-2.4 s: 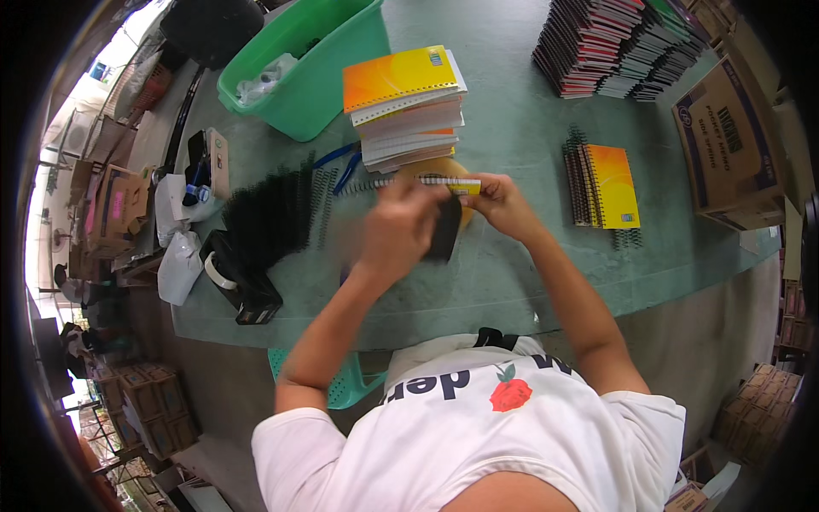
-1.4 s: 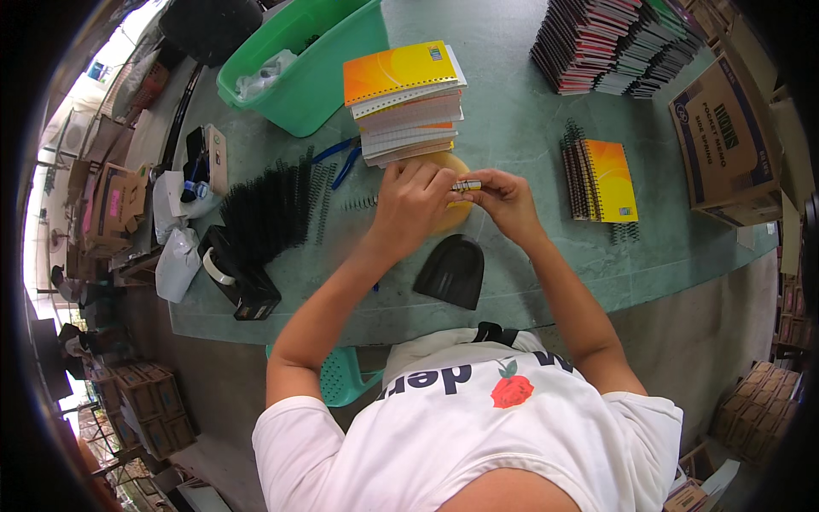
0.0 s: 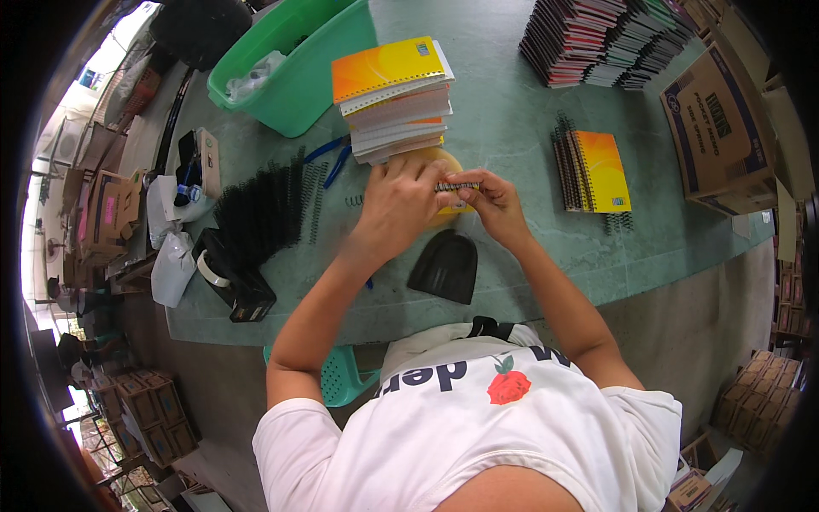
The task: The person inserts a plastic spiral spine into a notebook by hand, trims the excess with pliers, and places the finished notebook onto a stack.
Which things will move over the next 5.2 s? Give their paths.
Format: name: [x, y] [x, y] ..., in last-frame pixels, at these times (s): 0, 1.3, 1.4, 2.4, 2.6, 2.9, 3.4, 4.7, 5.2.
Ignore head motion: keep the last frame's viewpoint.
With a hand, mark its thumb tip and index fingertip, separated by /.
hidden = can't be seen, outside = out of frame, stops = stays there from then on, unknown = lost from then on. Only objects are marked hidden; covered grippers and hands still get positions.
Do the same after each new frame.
yellow-orange notebook: [433, 196] [598, 155] [602, 167] hidden hidden hidden [605, 172] stops
yellow-orange notebook: [389, 72] [389, 72] [389, 72] [390, 64] [389, 65] [383, 83] [429, 201] [429, 197] [438, 195]
black plastic spiral coil: [415, 193] [623, 169] [626, 179] hidden hidden hidden hidden hidden hidden
black plastic spiral coil: hidden hidden hidden [286, 230] [277, 245] [257, 236] [389, 229] [389, 237] [391, 237]
left hand: [447, 196]/[439, 176] [409, 227]/[407, 188] [351, 225]/[342, 201] [296, 234]/[294, 242] [281, 241]/[281, 244] [249, 213]/[262, 203] [414, 183]/[411, 191] [408, 187]/[411, 196] [405, 190]/[406, 191]
right hand: [457, 192]/[449, 177] [607, 152]/[605, 132] [618, 168]/[619, 150] [374, 111]/[330, 94] [381, 100]/[341, 78] [377, 56]/[362, 50] [417, 183]/[414, 173] [414, 197]/[413, 171] [430, 190]/[420, 164]

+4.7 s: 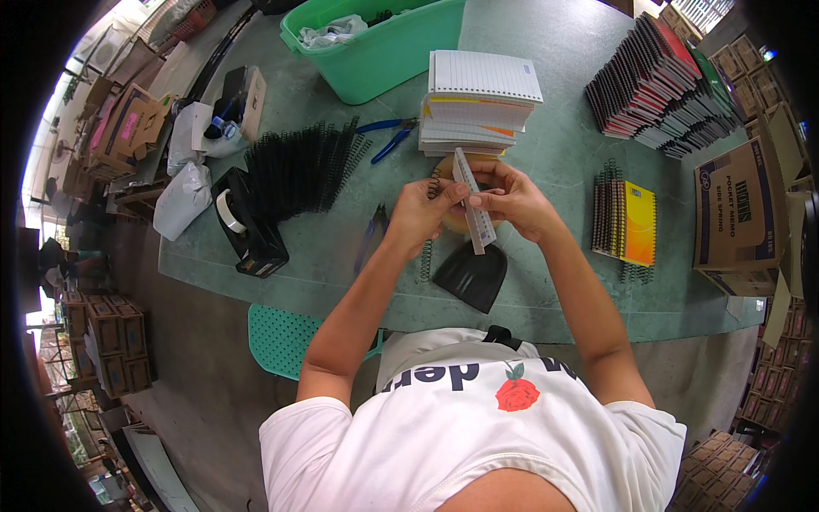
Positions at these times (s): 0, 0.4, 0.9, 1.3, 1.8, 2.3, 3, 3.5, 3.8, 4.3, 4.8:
black rubber pad: [472, 276] [472, 276] [472, 276] [472, 276] [472, 276] [472, 276] [472, 276] [472, 276] [472, 276] [472, 276] [440, 193]
yellow-orange notebook: [475, 201] [482, 202] [535, 196] [498, 194] [478, 202] [472, 196] stops
yellow-orange cover sheet: hidden [457, 199] [456, 186] [492, 70] stops
black plastic spiral coil: [430, 228] [431, 228] [426, 196] [419, 208] [413, 219] [415, 220] [398, 228] [403, 228] [403, 228] [393, 204] [418, 183]
left hand: [464, 185]/[461, 195] [460, 188]/[457, 189] [445, 176]/[451, 162] [472, 98]/[467, 74] [453, 212]/[443, 190] [446, 205]/[440, 191] [421, 200]/[418, 188] [418, 179]/[426, 209] [425, 179]/[422, 196] [422, 185]/[407, 175] [438, 222]/[449, 187]
right hand: [470, 197]/[468, 172] [482, 195]/[476, 167] [544, 197]/[538, 173] [517, 199]/[508, 183] [503, 203]/[507, 182] [485, 206]/[488, 181] [442, 186]/[436, 177] [447, 189]/[438, 179] [446, 190]/[438, 181] [443, 181]/[442, 169] [489, 192]/[485, 179]

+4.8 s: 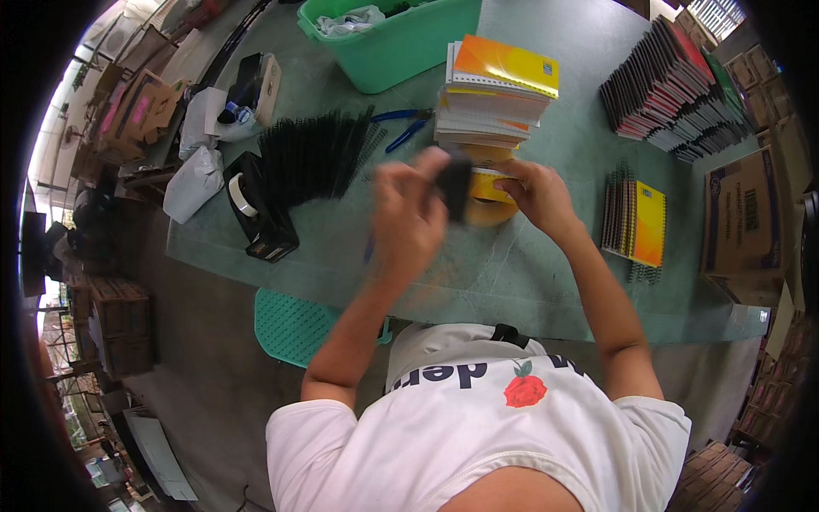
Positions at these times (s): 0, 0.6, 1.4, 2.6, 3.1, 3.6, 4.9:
black rubber pad: [450, 183] [444, 179] [462, 248] [482, 234] [502, 222] [487, 269] [487, 269]
yellow-orange notebook: [484, 184] [501, 191] [481, 178] [495, 184] [490, 185] [502, 195] [551, 201]
black plastic spiral coil: [429, 173] [444, 177] [442, 171] [458, 166] [461, 172] [467, 191] [514, 182]
left hand: [448, 212]/[459, 177] [444, 184]/[451, 158] [465, 236]/[478, 217] [478, 207]/[493, 190] [493, 208]/[501, 190] [482, 197]/[481, 176] [493, 199]/[499, 179]
right hand: [500, 185]/[495, 171] [491, 188]/[486, 174] [494, 187]/[495, 173] [507, 198]/[501, 184] [503, 200]/[496, 185] [504, 196]/[498, 179] [549, 204]/[549, 190]

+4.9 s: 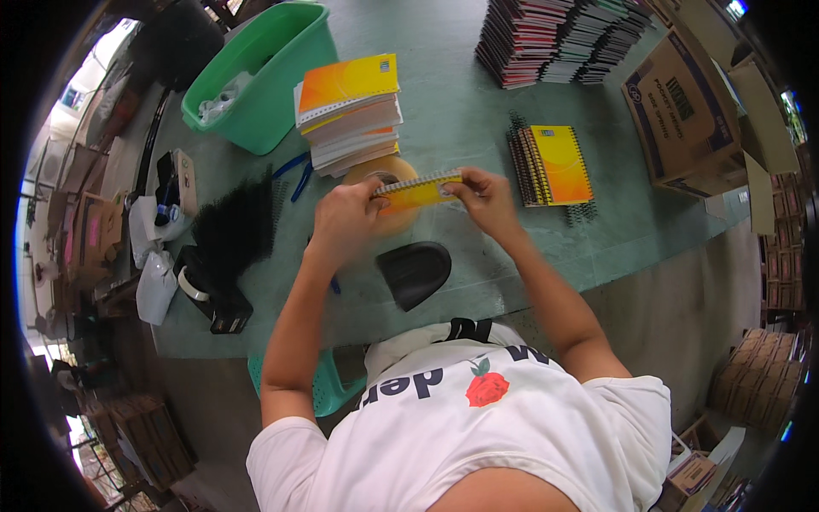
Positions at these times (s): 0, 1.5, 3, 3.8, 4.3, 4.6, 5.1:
yellow-orange notebook: [417, 193] [543, 163] stops
yellow-orange notebook: [348, 84] [348, 90] [363, 163] [394, 182] [401, 176] [385, 189] [386, 193]
black plastic spiral coil: hidden hidden hidden [247, 222] [230, 201] [345, 263] [316, 242]
left hand: [389, 209]/[389, 188] [380, 245]/[378, 229] [275, 212]/[273, 208] [244, 224]/[237, 225] [184, 194]/[193, 186] [354, 221]/[354, 211] [332, 222]/[325, 209]
right hand: [448, 190]/[443, 177] [334, 118]/[305, 111] [375, 142]/[350, 135] [417, 167]/[415, 161] [412, 171]/[411, 162] [394, 190]/[393, 180] [357, 204]/[353, 198]

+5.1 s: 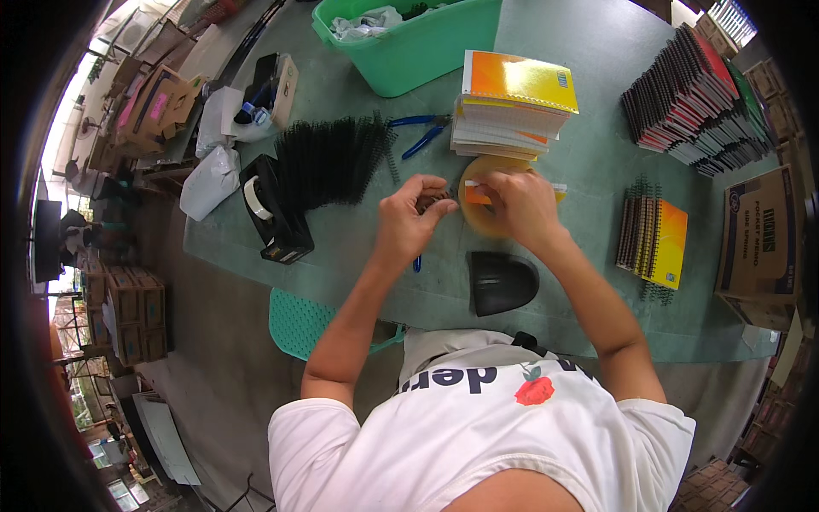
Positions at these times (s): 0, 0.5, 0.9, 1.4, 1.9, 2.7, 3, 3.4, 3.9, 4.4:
black rubber pad: [502, 283] [502, 283] [502, 283] [502, 283] [455, 202] [527, 418] [476, 304] [466, 289] [462, 206] [456, 181]
black plastic spiral coil: [424, 211] [432, 202] [422, 196] [431, 184] [437, 171] [430, 182] [438, 176] [443, 178] [450, 177] [477, 181]
left hand: [449, 199]/[446, 182] [459, 182]/[449, 174] [452, 198]/[439, 187] [484, 238]/[476, 224] [454, 212]/[462, 186] [588, 480]/[603, 485] [489, 279]/[486, 259] [479, 273]/[479, 253] [456, 208]/[462, 188] [455, 177]/[466, 151]
right hand: [482, 193]/[479, 184] [478, 191]/[474, 181] [476, 191]/[470, 176] [476, 187]/[479, 174] [514, 197]/[512, 182] [493, 194]/[492, 182] [478, 188]/[483, 178] [482, 183]/[487, 171] [509, 201]/[515, 184] [526, 199]/[526, 183]

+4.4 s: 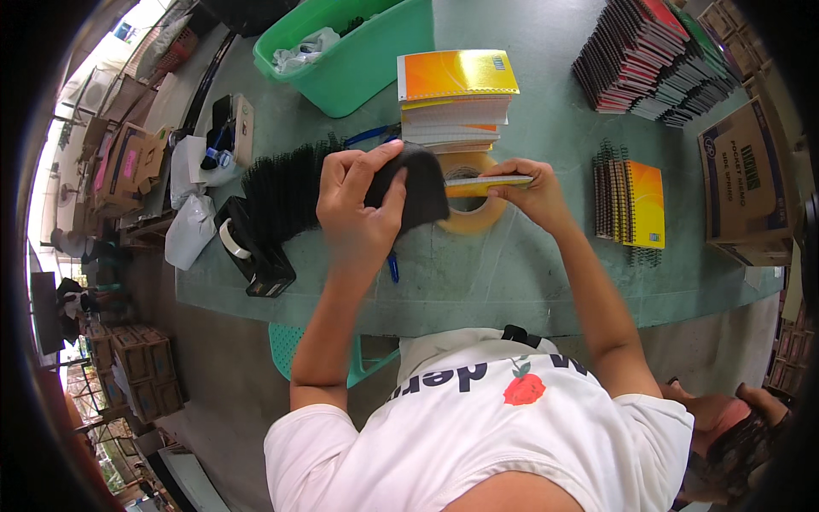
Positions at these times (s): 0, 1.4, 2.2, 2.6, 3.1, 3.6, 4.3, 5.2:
black rubber pad: [409, 189] [477, 234] [478, 274] stops
yellow-orange notebook: [484, 186] [468, 188] [475, 198] [484, 203] [565, 173] [647, 206] [647, 205] [630, 198]
black plastic spiral coil: [429, 186] [434, 182] [447, 194] [458, 194] [558, 181] [660, 217] [657, 219] hidden
stack of yellow spiral-bound notebooks: [630, 202] [630, 202] [630, 202] [630, 202] [630, 202] [630, 202] [631, 206] [608, 197]
left hand: [407, 186]/[411, 158] [478, 211]/[491, 191] [503, 203]/[501, 181] [504, 206]/[507, 195] [526, 238]/[529, 212] [365, 193]/[361, 178] [641, 193]/[605, 171] [363, 185]/[347, 190]
right hand: [488, 191]/[485, 175] [484, 205]/[469, 188] [492, 207]/[487, 196] [495, 204]/[491, 194] [552, 189]/[553, 168] [660, 213]/[659, 197] [656, 199]/[651, 188] [412, 267]/[358, 253]

